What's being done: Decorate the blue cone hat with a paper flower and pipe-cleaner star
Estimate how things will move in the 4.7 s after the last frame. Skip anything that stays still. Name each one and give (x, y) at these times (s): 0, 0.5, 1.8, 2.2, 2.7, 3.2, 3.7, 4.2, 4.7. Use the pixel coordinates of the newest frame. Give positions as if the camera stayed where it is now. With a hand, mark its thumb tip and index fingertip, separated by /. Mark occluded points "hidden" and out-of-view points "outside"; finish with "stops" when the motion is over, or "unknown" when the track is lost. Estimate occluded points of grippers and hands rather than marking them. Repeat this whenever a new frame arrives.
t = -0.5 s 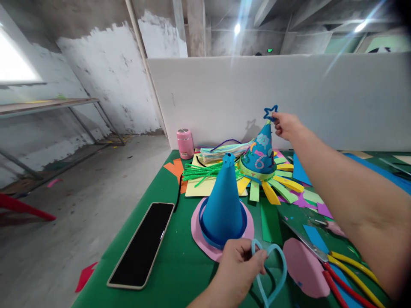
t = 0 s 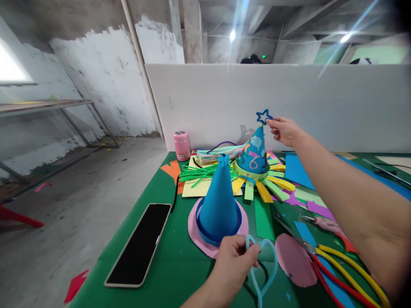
light blue pipe cleaner: (262, 266) (256, 253) (260, 265) (259, 269) (253, 262) (252, 257) (253, 253) (255, 253) (259, 248)
left hand: (262, 245)/(257, 263) (256, 234)/(254, 250) (262, 244)/(261, 258) (266, 245)/(262, 257) (259, 236)/(256, 250) (258, 234)/(256, 244) (253, 232)/(251, 240) (255, 233)/(252, 242) (253, 230)/(255, 238)
right hand: (270, 120)/(268, 119) (274, 223)/(268, 216) (263, 235)/(268, 249) (263, 239)/(271, 253) (264, 236)/(270, 250) (263, 236)/(268, 250) (252, 229)/(261, 240) (256, 228)/(257, 236) (253, 232)/(252, 232)

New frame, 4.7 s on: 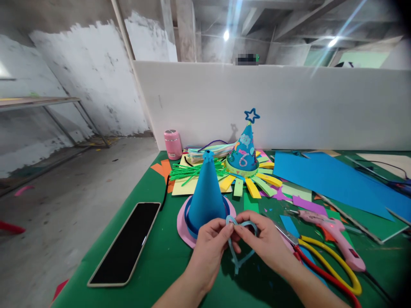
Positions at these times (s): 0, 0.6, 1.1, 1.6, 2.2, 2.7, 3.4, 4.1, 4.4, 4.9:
light blue pipe cleaner: (240, 240) (240, 242) (240, 245) (246, 245) (242, 249) (238, 251) (234, 254) (232, 255) (228, 251) (229, 247)
left hand: (235, 224)/(237, 232) (228, 219)/(233, 227) (233, 223)/(233, 229) (240, 227)/(237, 239) (237, 224)/(233, 237) stops
right hand: (236, 226)/(235, 226) (238, 223)/(237, 227) (240, 226)/(239, 230) (241, 225)/(243, 233) (238, 222)/(241, 232) (241, 221)/(241, 232) (240, 221)/(238, 226) (241, 220)/(241, 229) (239, 222)/(238, 229) (244, 231)/(238, 229)

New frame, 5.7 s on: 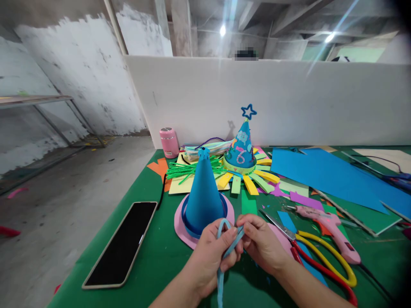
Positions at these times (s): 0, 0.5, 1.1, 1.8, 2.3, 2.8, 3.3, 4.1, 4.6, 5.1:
light blue pipe cleaner: (227, 249) (227, 246) (229, 247) (242, 267) (240, 265) (239, 263) (238, 261) (229, 244) (230, 247) (231, 247)
left hand: (236, 226)/(237, 238) (235, 225)/(235, 237) (239, 227)/(238, 239) (256, 260)/(257, 269) (257, 258)/(256, 270) (256, 252)/(258, 261) (256, 251)/(258, 261) (234, 224)/(237, 231) (238, 226)/(237, 234) (240, 226)/(238, 238)
right hand: (245, 227)/(240, 226) (244, 223)/(236, 222) (243, 219)/(238, 225) (244, 242)/(231, 247) (240, 239)/(232, 246) (239, 235)/(233, 244) (240, 235)/(235, 244) (236, 219)/(237, 226) stops

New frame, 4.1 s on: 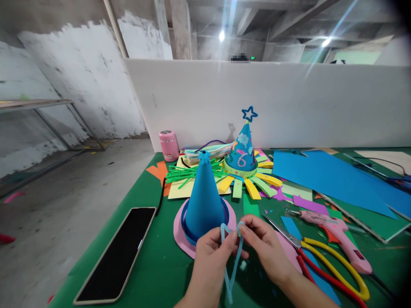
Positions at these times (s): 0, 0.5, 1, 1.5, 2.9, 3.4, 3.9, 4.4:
light blue pipe cleaner: (232, 254) (233, 258) (235, 258) (228, 252) (233, 253) (234, 252) (227, 249) (227, 247)
left hand: (237, 231)/(240, 239) (242, 234)/(241, 243) (244, 234)/(241, 247) (232, 228)/(232, 240) (231, 229)/(228, 242) (232, 230)/(230, 245) (231, 230)/(230, 235) (235, 231)/(229, 245)
right hand: (239, 226)/(241, 234) (238, 227)/(241, 235) (238, 226)/(240, 233) (235, 237)/(241, 246) (235, 236)/(243, 247) (238, 230)/(242, 244) (234, 238)/(240, 252) (240, 231)/(242, 244)

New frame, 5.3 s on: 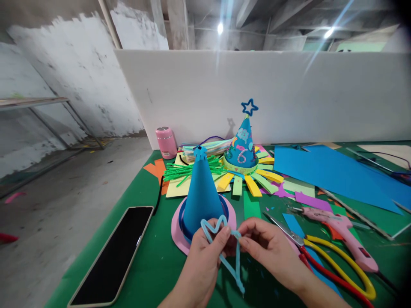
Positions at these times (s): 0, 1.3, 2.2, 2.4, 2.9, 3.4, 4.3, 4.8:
light blue pipe cleaner: (225, 246) (225, 240) (229, 237) (232, 234) (230, 233) stops
left hand: (230, 226)/(228, 233) (243, 238)/(238, 247) (240, 236)/(241, 232) (238, 232)/(237, 227) (241, 238)/(238, 244) (244, 244)/(240, 249) (242, 238)/(236, 248) (241, 237)/(238, 248)
right hand: (239, 238)/(238, 238) (244, 252)/(242, 248) (247, 243)/(247, 243) (248, 234)/(249, 239) (245, 242)/(240, 232) (247, 250)/(241, 242) (245, 255)/(239, 247) (247, 254)/(241, 247)

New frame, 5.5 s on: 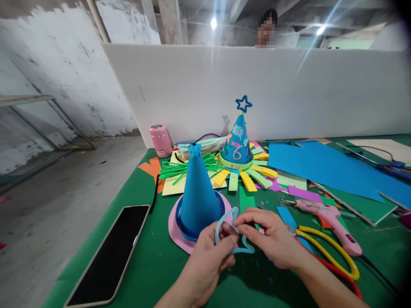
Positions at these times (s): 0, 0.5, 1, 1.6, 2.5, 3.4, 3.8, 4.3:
light blue pipe cleaner: (233, 234) (240, 237) (243, 248) (240, 256) (237, 242) (237, 248) (241, 250) (242, 250)
left hand: (241, 234)/(237, 239) (230, 224)/(239, 242) (236, 233)/(242, 257) (240, 234)/(244, 255) (230, 227)/(232, 238) (233, 232)/(234, 249) (235, 235)/(239, 251) (238, 235)/(233, 245)
right hand: (240, 226)/(234, 230) (245, 211)/(239, 207) (240, 217)/(236, 222) (238, 227)/(233, 234) (239, 220)/(230, 218) (234, 224)/(235, 231) (232, 225)/(237, 235) (231, 225)/(240, 238)

